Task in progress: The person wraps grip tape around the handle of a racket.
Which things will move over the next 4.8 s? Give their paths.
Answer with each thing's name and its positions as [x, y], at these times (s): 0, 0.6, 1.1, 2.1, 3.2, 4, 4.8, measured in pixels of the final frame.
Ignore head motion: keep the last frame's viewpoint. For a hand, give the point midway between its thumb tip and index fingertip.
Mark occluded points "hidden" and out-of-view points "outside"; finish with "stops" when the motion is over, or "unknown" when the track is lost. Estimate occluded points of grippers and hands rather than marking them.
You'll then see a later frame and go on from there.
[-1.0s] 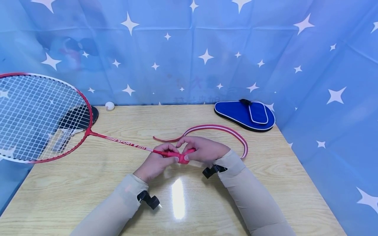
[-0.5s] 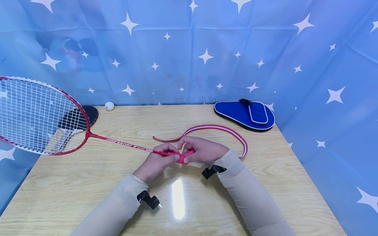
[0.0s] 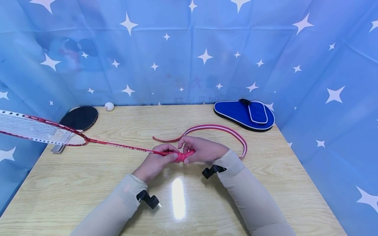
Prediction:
red and white badminton racket: [89, 140] [89, 139] [92, 134] [94, 130] [95, 128] [106, 109] [103, 106]
left hand: [183, 154] [182, 155] [182, 158] [179, 155] [178, 154] [170, 142] [168, 139]
right hand: [186, 157] [186, 155] [189, 154] [184, 154] [185, 156] [183, 151] [182, 150]

